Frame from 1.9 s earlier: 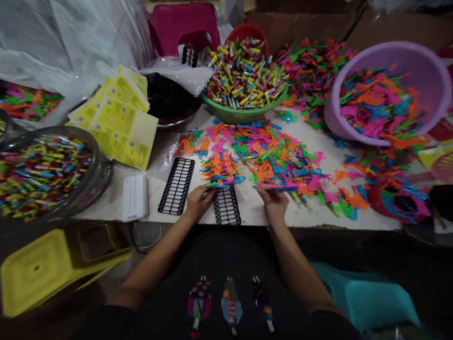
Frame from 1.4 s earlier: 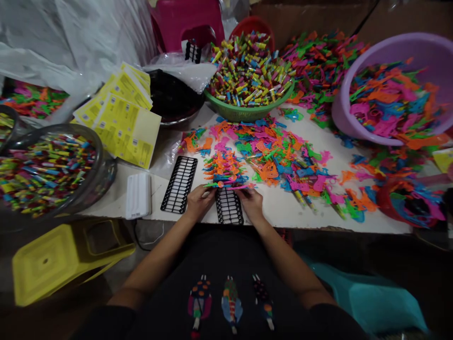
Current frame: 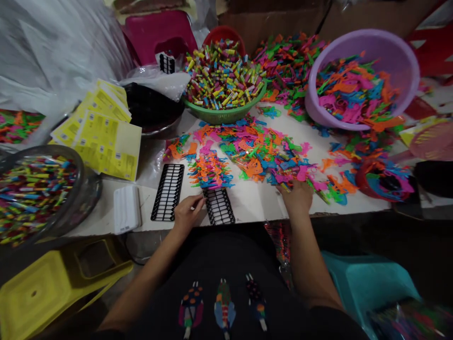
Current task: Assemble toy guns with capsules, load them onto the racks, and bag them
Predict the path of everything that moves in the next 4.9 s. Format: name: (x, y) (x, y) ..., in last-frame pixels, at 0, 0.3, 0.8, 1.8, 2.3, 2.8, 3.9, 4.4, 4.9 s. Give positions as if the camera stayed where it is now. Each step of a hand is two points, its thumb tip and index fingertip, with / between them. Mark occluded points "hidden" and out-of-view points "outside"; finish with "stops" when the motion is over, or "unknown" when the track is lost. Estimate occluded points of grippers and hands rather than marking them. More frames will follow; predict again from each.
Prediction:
pink toy gun with blue tip: hidden (286, 182) (242, 199) (207, 191) (207, 190) (208, 189) (208, 192) (208, 192) hidden
orange toy gun: hidden hidden (264, 182) (233, 192) (227, 189) (228, 191) (230, 193) (226, 190) hidden
left hand: (204, 200)/(205, 199) (242, 212)/(245, 210) (255, 199)/(255, 194) (206, 195)/(203, 196) (207, 194)/(203, 195) (207, 194)/(203, 197) (208, 195)/(204, 198) (207, 195)/(204, 195) (217, 209)/(218, 208)
right hand: (277, 185)/(285, 181) (276, 186)/(280, 185) (254, 193)/(257, 188) (231, 194)/(229, 191) (226, 193)/(224, 191) (225, 193)/(225, 194) (225, 197)/(226, 197) (222, 195)/(221, 194) (294, 189)/(302, 185)

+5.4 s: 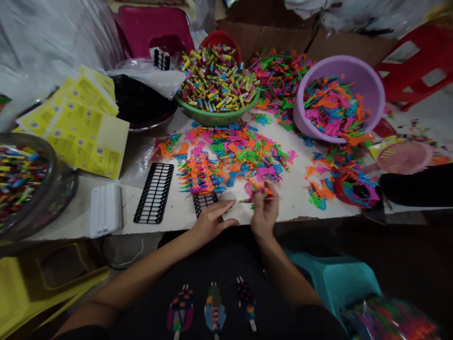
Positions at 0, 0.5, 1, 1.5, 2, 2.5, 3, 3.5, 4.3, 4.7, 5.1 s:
pink toy gun with green tip: (260, 196) (211, 202) (197, 204) (189, 202) (194, 199) (195, 197) (194, 197) (194, 196) hidden hidden hidden
pink toy gun with blue tip: hidden hidden (274, 157) (280, 163) (234, 191) (232, 201) (219, 199) (219, 197) hidden hidden hidden
orange toy gun with green tip: hidden (262, 189) (262, 189) (262, 189) (262, 189) (262, 189) (262, 189) (262, 189) (261, 189) (213, 209) (185, 208)
left hand: (236, 221)/(237, 205) (216, 216)/(216, 212) (202, 212)/(201, 208) (192, 205)/(189, 203) (196, 202)/(193, 200) (199, 201)/(194, 203) (199, 200)/(194, 203) (198, 201)/(194, 203) (206, 216)/(207, 216) (217, 218)/(219, 212) (191, 213)/(189, 208)
right hand: (258, 198)/(266, 183) (220, 200)/(217, 192) (263, 156)/(268, 153) (282, 163)/(287, 162) (242, 193)/(244, 194) (220, 202)/(221, 198) (216, 201)/(216, 201) (215, 200)/(218, 201) (267, 194)/(271, 194) (224, 220)/(221, 211) (270, 155)/(274, 158)

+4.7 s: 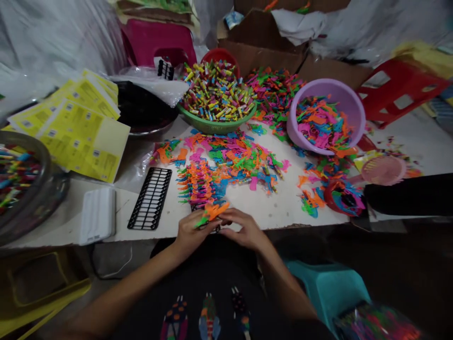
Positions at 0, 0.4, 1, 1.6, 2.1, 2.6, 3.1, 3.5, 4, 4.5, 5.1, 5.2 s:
orange toy gun with green tip: (212, 214) (184, 213) (194, 207) (194, 207) (193, 205) (192, 209) (194, 206) hidden hidden hidden hidden hidden
blue toy gun with orange cap: hidden (267, 170) (245, 199) (220, 208) (216, 205) (214, 211) (212, 210) hidden hidden hidden hidden hidden
blue toy gun with orange cap: hidden hidden (269, 178) (269, 178) (269, 178) (269, 178) (269, 178) (271, 180) (184, 229) (164, 230) (195, 213) (195, 212)
green toy gun with orange cap: hidden hidden hidden hidden hidden hidden hidden hidden hidden (285, 160) (230, 226) (222, 221)
left hand: (216, 224)/(218, 218) (189, 218)/(187, 213) (192, 213)/(190, 210) (195, 211)/(192, 211) (196, 210)/(193, 211) (193, 212)/(189, 212) (196, 211)/(191, 214) (191, 222)/(188, 225) (202, 225)/(203, 217) (175, 226)/(171, 220) (196, 216)/(190, 210) (196, 215)/(190, 210)
right hand: (223, 225)/(220, 217) (266, 163)/(270, 165) (249, 199)/(251, 198) (215, 209)/(215, 210) (212, 206)/(212, 206) (211, 210)/(211, 210) (211, 212)/(209, 211) (270, 181)/(273, 181) (222, 217)/(216, 209) (282, 165)/(285, 167) (221, 224)/(220, 217) (218, 221)/(216, 218)

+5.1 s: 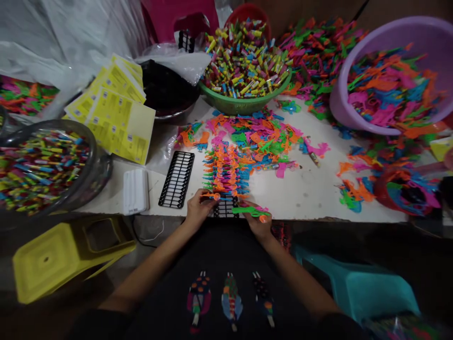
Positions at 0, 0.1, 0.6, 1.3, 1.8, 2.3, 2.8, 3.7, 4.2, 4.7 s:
green toy gun with orange cap: (253, 212) (245, 207) (237, 198) hidden hidden hidden hidden hidden hidden hidden
pink toy gun with green tip: (282, 168) (282, 168) (282, 168) (281, 169) (260, 211) (200, 211) (212, 205) (217, 197) stops
pink toy gun with orange cap: (311, 151) (311, 151) (311, 151) (311, 151) (311, 151) (310, 154) (274, 208) (240, 204) stops
left hand: (218, 200)/(212, 194) (218, 199)/(212, 194) (218, 198)/(212, 196) (217, 217)/(216, 218) (243, 216)/(251, 211) (199, 213)/(199, 207) (212, 207)/(212, 203) (216, 202)/(215, 200) stops
right hand: (243, 210)/(242, 203) (240, 207)/(238, 204) (236, 202)/(234, 200) (289, 165)/(292, 162) (272, 228)/(265, 210) (305, 158)/(313, 158) (258, 208)/(256, 202) (240, 206)/(241, 202) (237, 204)/(238, 204) (236, 205)/(236, 205)

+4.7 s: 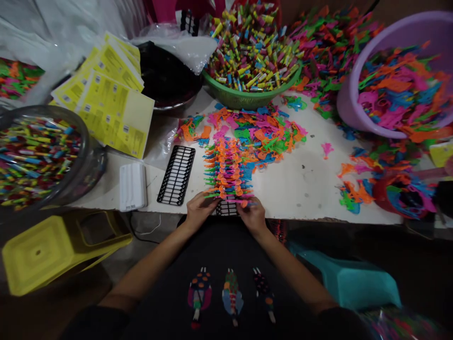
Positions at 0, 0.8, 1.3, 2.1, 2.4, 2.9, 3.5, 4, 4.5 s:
orange toy gun with green tip: hidden (274, 143) (268, 136) (213, 205) (217, 198) (218, 198) (217, 188) hidden hidden
blue toy gun with orange tip: hidden hidden hidden hidden (271, 167) (271, 168) (260, 165) (258, 182) (257, 181)
left hand: (218, 200)/(217, 194) (183, 187)/(183, 182) (237, 180)/(242, 159) (211, 209)/(212, 204) (215, 203)/(214, 199) (218, 204)/(216, 202) (216, 194)/(213, 190) (245, 218)/(250, 211) (252, 215)/(250, 205)
right hand: (238, 203)/(238, 203) (263, 145)/(267, 141) (277, 152)/(270, 141) (254, 145)/(256, 143) (277, 166)/(277, 164) (273, 168)/(275, 166) (269, 167)/(265, 163) (259, 184)/(262, 182) (257, 182)/(261, 184)

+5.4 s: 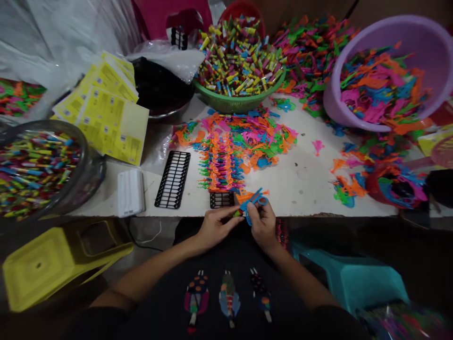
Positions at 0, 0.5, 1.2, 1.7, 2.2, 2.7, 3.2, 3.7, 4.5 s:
blue toy gun with orange tip: (253, 201) (254, 207) (254, 203) (242, 196) (236, 196) hidden hidden hidden hidden
left hand: (241, 219)/(243, 207) (244, 225)/(249, 211) (218, 215)/(224, 209) (224, 213)/(228, 211) (223, 213)/(229, 211) (215, 212)/(222, 208) (189, 177)/(194, 169) (197, 139)/(200, 132) (169, 142)/(170, 145)
right hand: (249, 205)/(251, 210) (251, 210)/(250, 212) (242, 202)/(240, 197) (237, 196)/(237, 198) (235, 195)/(235, 198) (242, 165)/(242, 163) (265, 159)/(270, 155) (238, 118)/(241, 118) (243, 87)/(245, 70)

